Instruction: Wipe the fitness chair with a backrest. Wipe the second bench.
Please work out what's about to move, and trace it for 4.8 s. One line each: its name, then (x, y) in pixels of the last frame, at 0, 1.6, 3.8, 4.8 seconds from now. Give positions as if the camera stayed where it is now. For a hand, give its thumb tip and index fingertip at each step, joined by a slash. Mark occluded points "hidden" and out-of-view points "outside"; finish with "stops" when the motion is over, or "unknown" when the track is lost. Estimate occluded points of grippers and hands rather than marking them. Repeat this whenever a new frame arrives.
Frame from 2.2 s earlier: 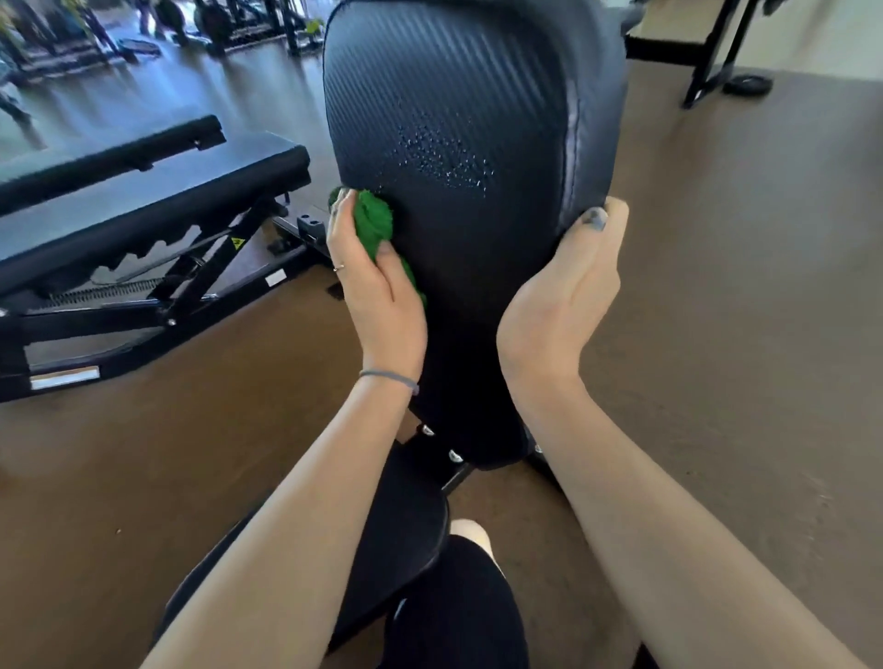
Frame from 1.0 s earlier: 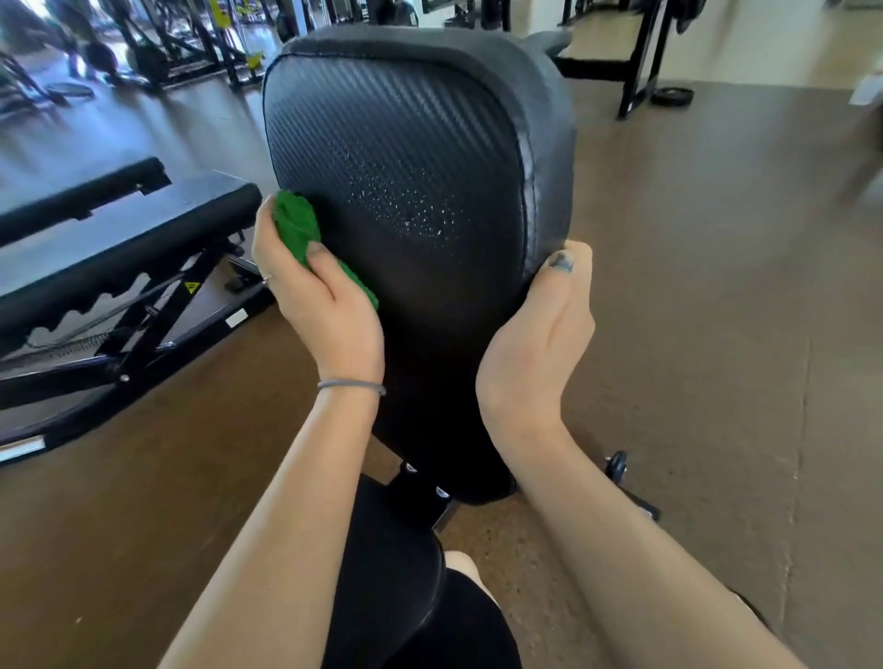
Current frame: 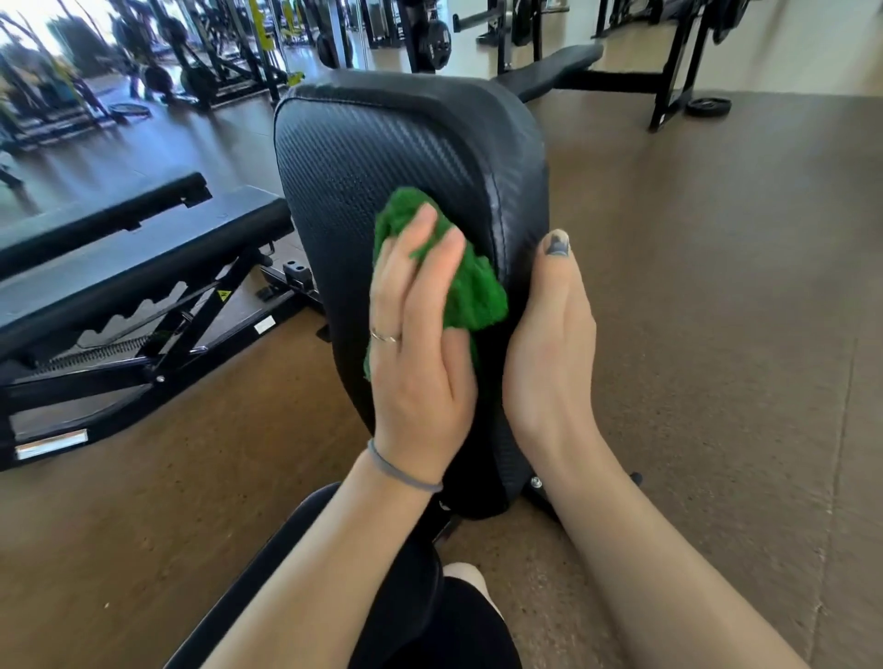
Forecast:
green cleaning cloth: (439, 273) (299, 169) (339, 331) (573, 81)
left hand: (426, 291)/(440, 225) (305, 211)/(282, 143) (343, 346)/(321, 315) outside/(569, 57)

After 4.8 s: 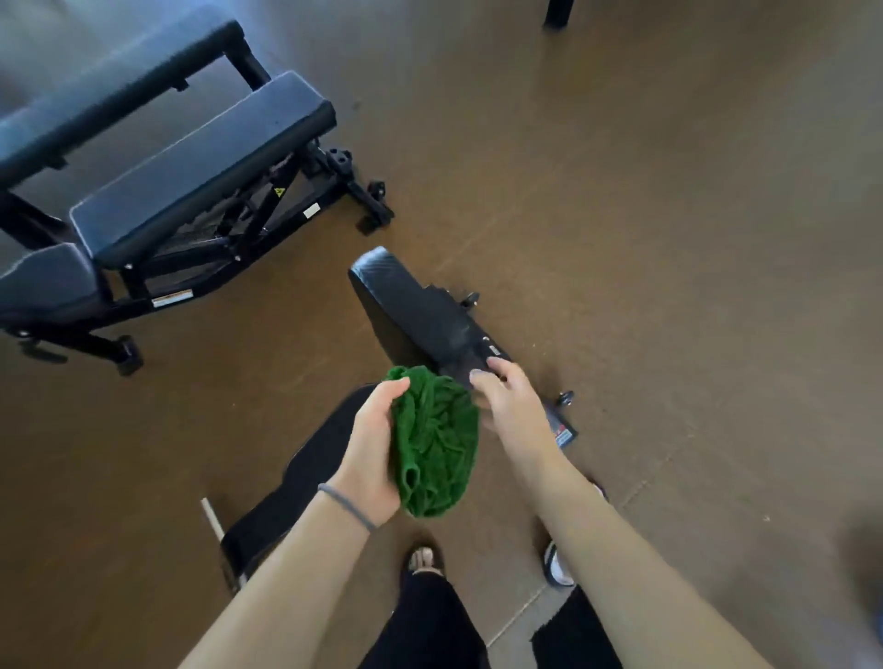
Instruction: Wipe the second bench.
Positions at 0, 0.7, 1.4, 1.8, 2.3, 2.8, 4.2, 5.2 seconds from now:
green cleaning cloth: (433, 440) (674, 231) (602, 90) outside outside outside (296, 96) (302, 95)
left hand: (410, 384)/(453, 393) (593, 231)/(625, 213) (573, 70)/(573, 62) outside outside outside (267, 112)/(268, 117) (268, 115)/(269, 119)
right hand: (470, 373)/(475, 359) (687, 232)/(696, 206) (609, 77)/(580, 66) outside outside outside (291, 111)/(286, 102) (301, 102)/(298, 94)

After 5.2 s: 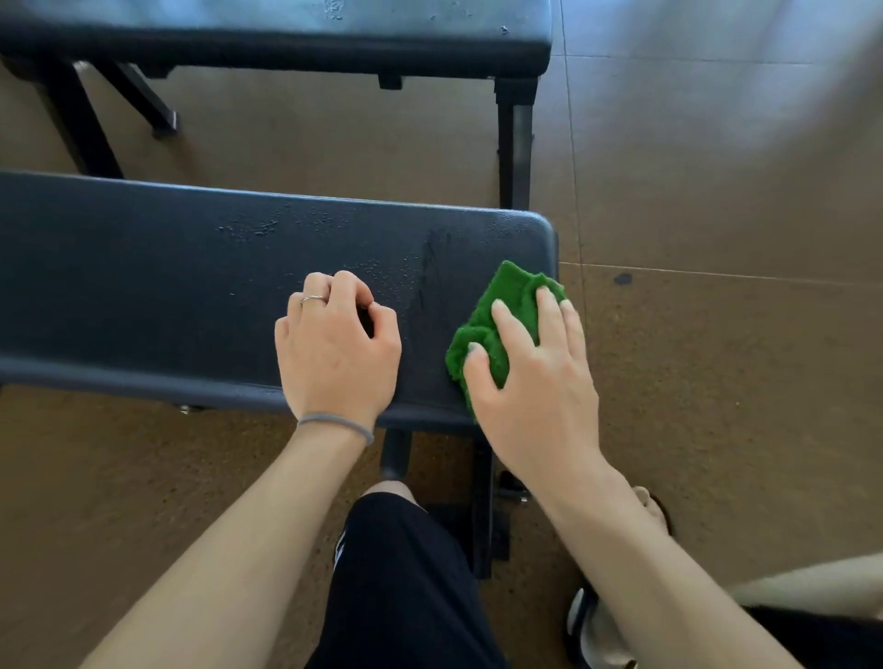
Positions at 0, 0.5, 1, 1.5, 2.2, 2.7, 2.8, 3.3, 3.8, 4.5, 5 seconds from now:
green cleaning cloth: (505, 324) (521, 320) (522, 308) (434, 234) (534, 251) (534, 287) (529, 316) (461, 366) (417, 355) (428, 377) (400, 315)
left hand: (372, 304)/(367, 311) (375, 306)/(371, 312) (377, 307)/(375, 314) (374, 307)/(371, 314) (379, 305)/(375, 314) (379, 306)/(373, 316) (379, 306)/(373, 316) (276, 298)/(287, 312) (281, 310)/(293, 320) (273, 312)/(291, 325) (274, 312)/(290, 326)
right hand: (479, 348)/(500, 305) (502, 329)/(524, 288) (505, 319)/(523, 282) (415, 223)/(424, 213) (532, 232)/(549, 210) (535, 272)/(559, 238) (518, 318)/(537, 278) (432, 421)/(433, 355) (381, 411)/(382, 338) (408, 417)/(392, 357) (361, 332)/(360, 291)

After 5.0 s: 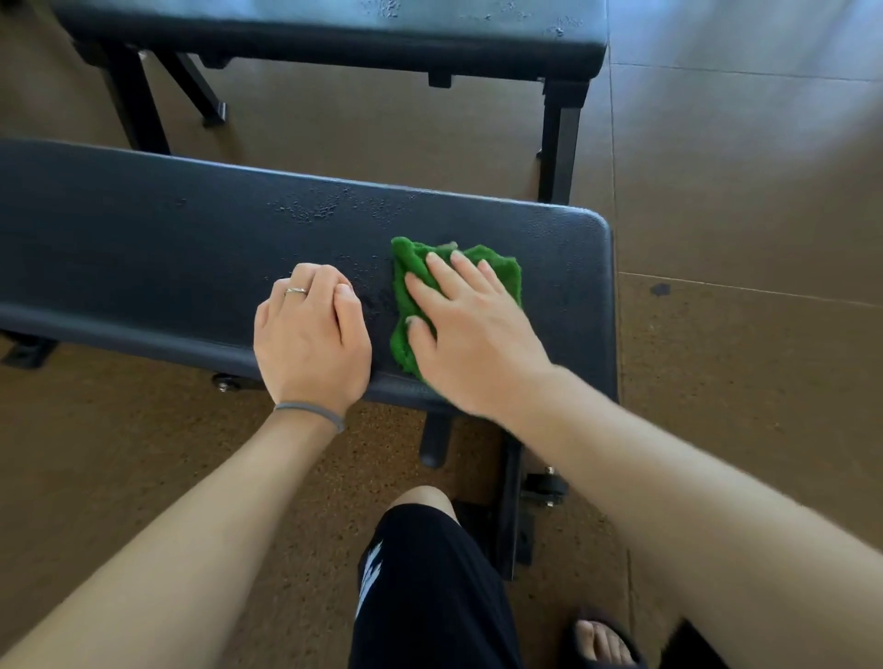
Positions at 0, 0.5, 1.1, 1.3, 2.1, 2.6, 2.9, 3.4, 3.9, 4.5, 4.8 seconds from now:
green cleaning cloth: (453, 301) (436, 255) (443, 249) (430, 250) (418, 217) (398, 298) (394, 253) (354, 290) (361, 242) (337, 228) (369, 290)
left hand: (333, 289)/(345, 305) (330, 288)/(345, 304) (334, 289)/(340, 301) (338, 287)/(340, 301) (248, 225)/(249, 266) (252, 238)/(252, 276) (251, 240)/(258, 275) (245, 235)/(261, 269) (237, 234)/(247, 271) (222, 232)/(234, 271) (220, 232)/(233, 272)
right hand: (415, 314)/(413, 276) (404, 257)/(396, 222) (418, 256)/(404, 224) (407, 252)/(385, 223) (395, 202)/(392, 188) (363, 313)/(373, 271) (357, 256)/(379, 223) (308, 287)/(335, 257) (324, 231)/(338, 197) (303, 227)/(313, 202) (338, 289)/(336, 264)

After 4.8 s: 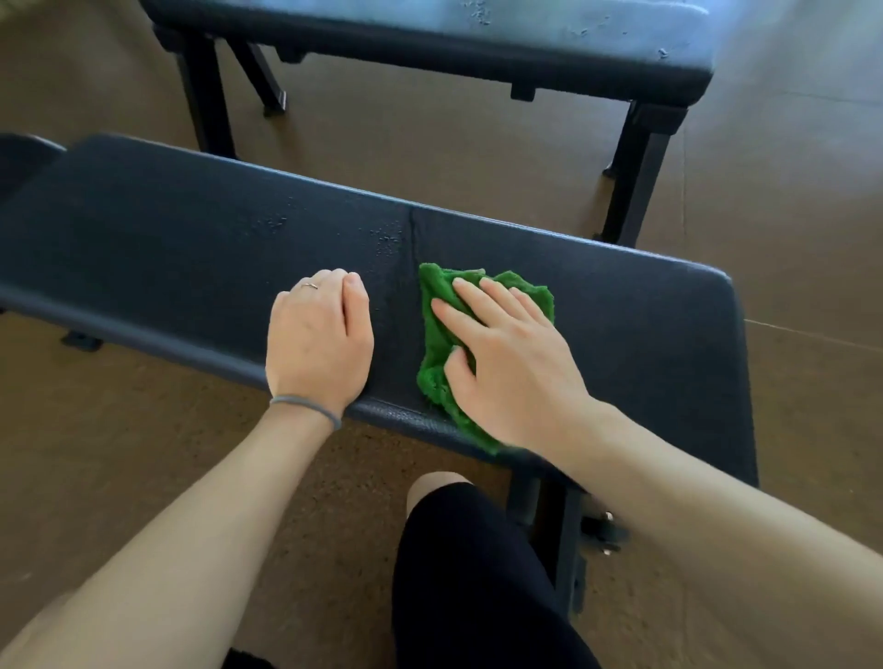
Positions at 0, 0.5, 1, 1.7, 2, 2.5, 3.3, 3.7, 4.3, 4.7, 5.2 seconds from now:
green cleaning cloth: (483, 342) (453, 346) (380, 326) (386, 371) (315, 333) (278, 315) (250, 308) (270, 230) (323, 226) (412, 245) (344, 275)
left hand: (342, 273)/(348, 313) (327, 273)/(330, 312) (222, 268)/(235, 304) (237, 272)/(260, 281) (223, 262)/(256, 278) (152, 259)/(183, 259) (163, 266)/(189, 262) (158, 263)/(180, 252) (167, 269)/(190, 258) stops
right hand: (457, 342)/(444, 307) (420, 362)/(415, 319) (342, 344)/(348, 297) (369, 431)/(346, 350) (279, 388)/(275, 312) (220, 317)/(267, 274) (193, 301)/(246, 263) (223, 201)/(253, 172) (286, 194)/(323, 175) (382, 211)/(418, 205) (315, 251)/(334, 216)

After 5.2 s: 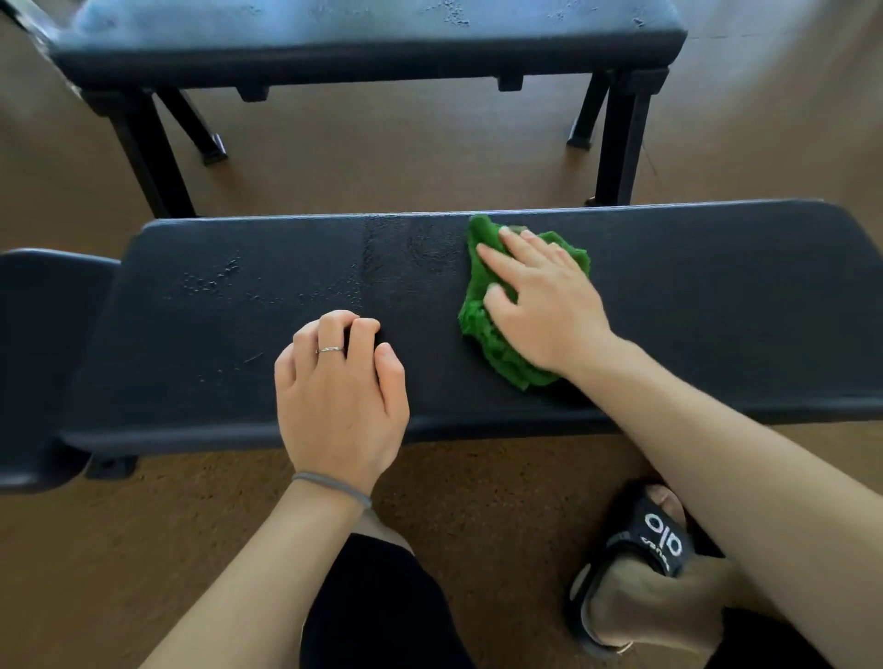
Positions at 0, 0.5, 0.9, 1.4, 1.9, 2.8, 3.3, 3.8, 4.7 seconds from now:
green cleaning cloth: (521, 298) (459, 376) (396, 343) (365, 335) (339, 353) (369, 365) (345, 380) (290, 381) (257, 305)
left hand: (373, 343)/(367, 332) (221, 309)/(227, 326) (228, 314)/(236, 330) (226, 313)/(236, 331) (174, 320)/(205, 332) (113, 325)/(151, 329) (109, 329)/(147, 329) (105, 334)/(143, 334) (158, 333)/(156, 336)
right hand: (492, 283)/(482, 243) (411, 390)/(412, 333) (340, 345)/(355, 294) (316, 333)/(324, 285) (273, 362)/(296, 303) (355, 458)/(326, 338) (351, 463)/(301, 356) (280, 461)/(243, 351) (201, 303)/(198, 269)

